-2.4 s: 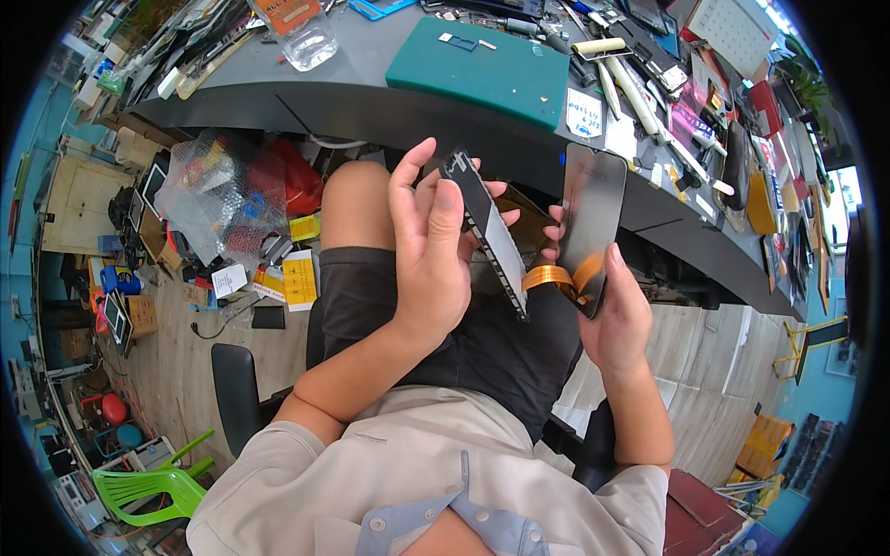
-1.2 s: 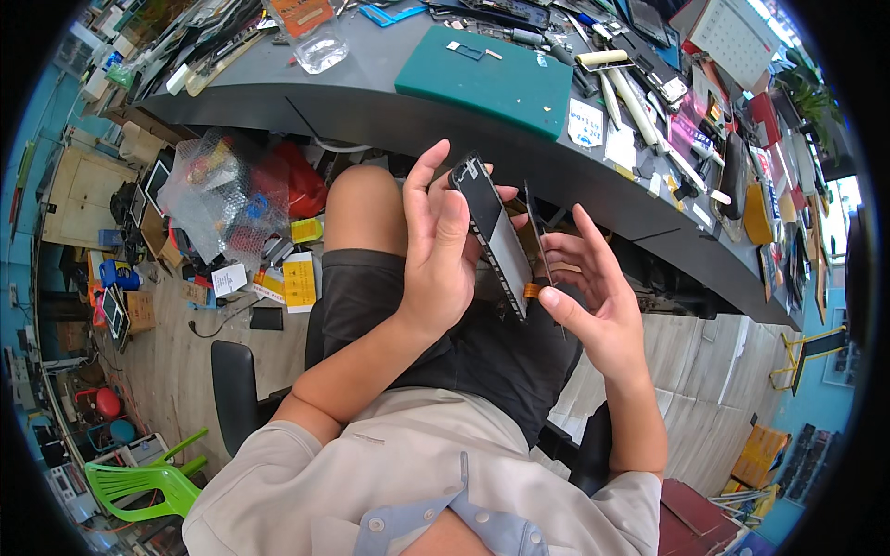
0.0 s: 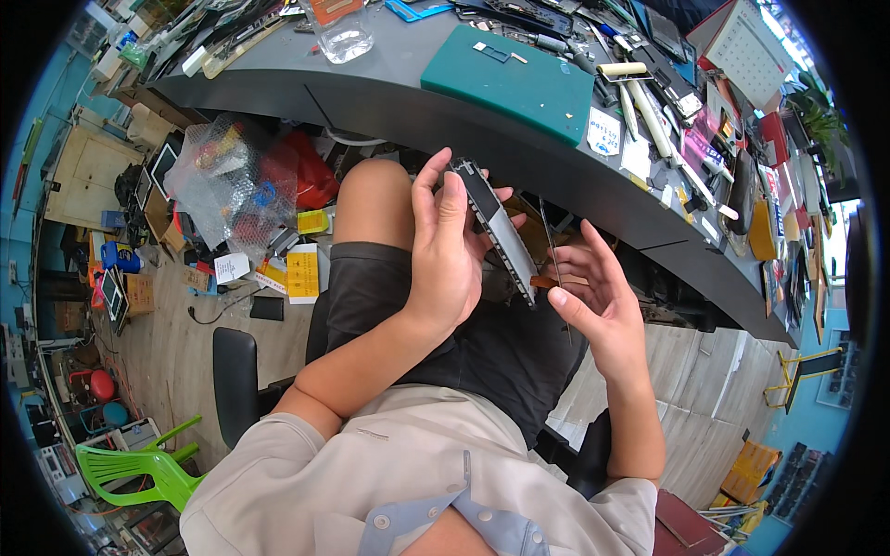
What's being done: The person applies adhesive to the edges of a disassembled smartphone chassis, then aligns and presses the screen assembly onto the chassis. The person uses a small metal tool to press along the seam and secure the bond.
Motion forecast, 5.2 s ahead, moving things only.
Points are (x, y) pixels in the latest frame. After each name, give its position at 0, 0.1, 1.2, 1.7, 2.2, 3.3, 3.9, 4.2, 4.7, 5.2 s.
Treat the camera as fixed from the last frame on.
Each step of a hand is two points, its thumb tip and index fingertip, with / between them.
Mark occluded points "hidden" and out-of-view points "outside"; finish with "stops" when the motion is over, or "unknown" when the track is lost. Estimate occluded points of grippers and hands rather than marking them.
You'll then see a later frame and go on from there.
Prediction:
black smartphone chassis: (498, 231) (498, 230) (505, 240) (514, 248) (502, 237) (515, 247) (522, 255) (520, 255) (515, 256) (513, 253)
phone screen assembly with orange flex cable: (553, 264) (553, 264) (546, 264) (547, 263) (539, 267) (565, 242) (572, 233) (572, 234) (567, 254) (544, 249)
left hand: (442, 178)/(452, 150) (443, 177)/(451, 150) (457, 183)/(466, 160) (473, 192)/(476, 168) (459, 180)/(465, 161) (489, 217)/(472, 167) (494, 216)/(482, 174) (487, 210)/(481, 173) (475, 209)/(476, 171) (481, 215)/(476, 170)
right hand: (551, 294)/(585, 223) (550, 295)/(584, 222) (543, 294)/(578, 224) (544, 288)/(578, 223) (539, 294)/(572, 222) (559, 279)/(565, 219) (561, 276)/(557, 222) (574, 275)/(549, 235) (547, 284)/(572, 214) (525, 297)/(562, 210)

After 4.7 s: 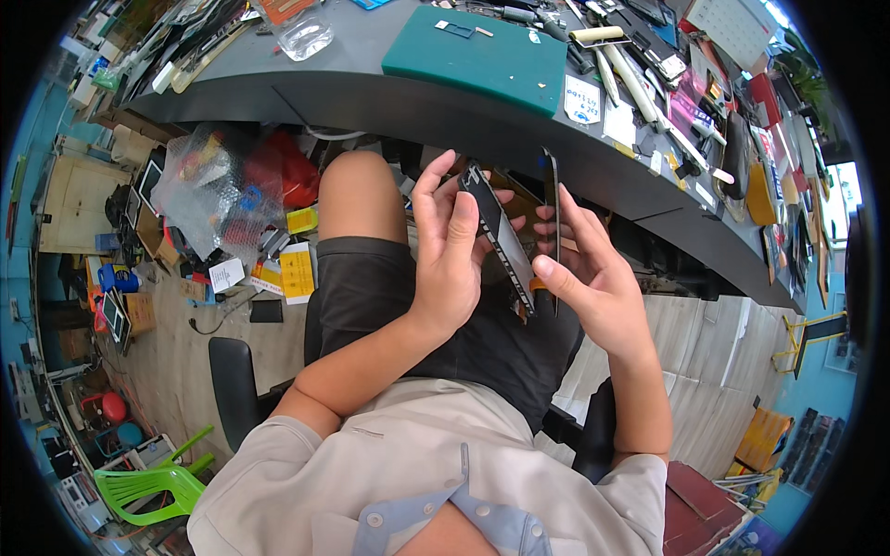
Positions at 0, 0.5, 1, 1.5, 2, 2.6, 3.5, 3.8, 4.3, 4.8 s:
phone screen assembly with orange flex cable: (553, 231) (529, 228) (521, 228) (522, 227) (514, 230) (516, 235) stops
left hand: (451, 193)/(452, 153) (457, 198)/(451, 152) (459, 199)/(454, 155) (463, 199)/(458, 156) (462, 198)/(458, 153) (484, 239)/(469, 161) (489, 271)/(471, 162) (492, 275)/(473, 162) stops
right hand: (535, 265)/(557, 189) (512, 280)/(546, 186) (506, 285)/(543, 185) (509, 287)/(548, 186) (503, 295)/(540, 188) (502, 323)/(537, 208) (496, 333)/(529, 221) (495, 336)/(527, 222) (492, 340)/(526, 221) (490, 346)/(526, 224)

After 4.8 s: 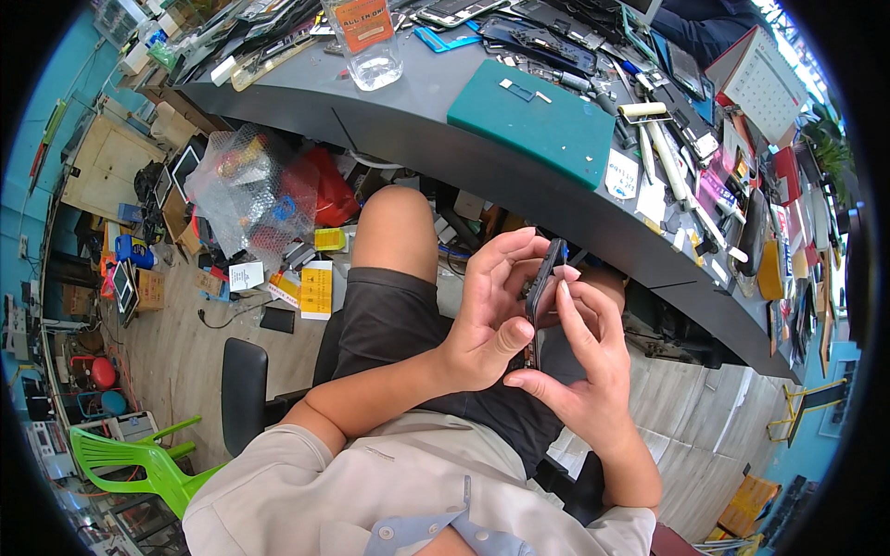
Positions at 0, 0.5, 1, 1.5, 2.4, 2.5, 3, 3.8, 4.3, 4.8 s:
black smartphone chassis: (537, 297) (541, 293) (539, 285) (537, 285) (527, 292) (525, 292) (515, 350) (494, 371) (499, 370) (502, 364)
phone screen assembly with orange flex cable: (545, 299) (553, 294) (550, 288) (548, 289) (540, 296) (538, 296) (517, 357) (496, 375) (501, 374) (505, 368)
slim silver metal tool: hidden hidden hidden hidden hidden hidden hidden hidden (703, 178) (739, 195)
left hand: (524, 334)/(521, 223) (524, 345)/(544, 227) (527, 314)/(538, 246) (522, 311)/(536, 253) (532, 306)/(535, 255) (532, 305)/(536, 256) (521, 312)/(536, 296) (491, 314)/(513, 327) (499, 316)/(513, 321) (503, 321)/(520, 321)
right hand: (506, 391)/(556, 285) (515, 370)/(560, 288) (518, 354)/(560, 287) (522, 350)/(561, 287) (522, 347)/(554, 297) (520, 346)/(554, 297) (572, 358)/(618, 317) (711, 193)/(713, 187) (702, 185)/(714, 191) (753, 201)/(758, 209)

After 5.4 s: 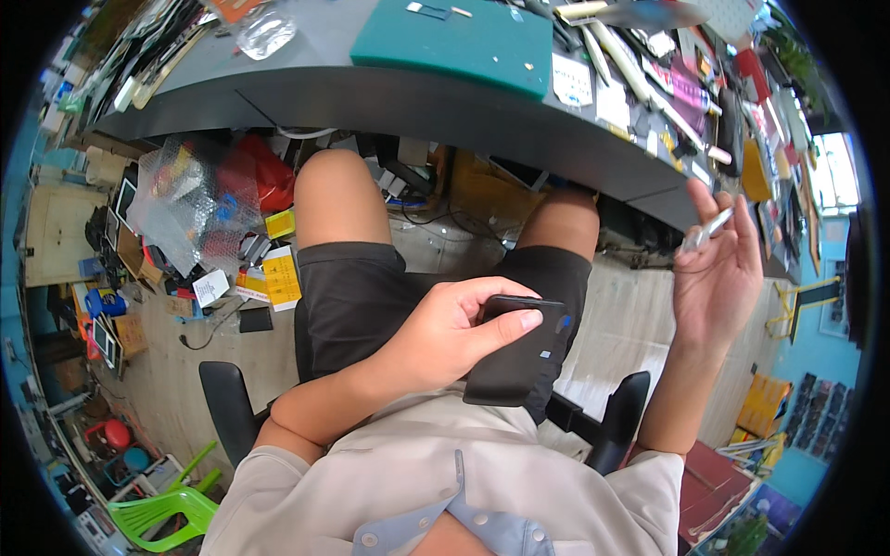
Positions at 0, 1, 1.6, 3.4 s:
black smartphone chassis: (513, 345) (539, 343) (548, 316) (536, 357)
phone screen assembly with orange flex cable: (515, 353) (541, 352) (551, 322) (538, 365)
slim silver metal tool: (709, 228) (654, 286) (659, 306) (642, 360)
left hand: (530, 321)/(539, 308) (551, 338)/(555, 325) (558, 325)/(561, 310) (543, 364)/(549, 348)
right hand: (747, 211)/(723, 187) (680, 286)/(646, 277) (620, 317)/(626, 298) (578, 373)/(598, 347)

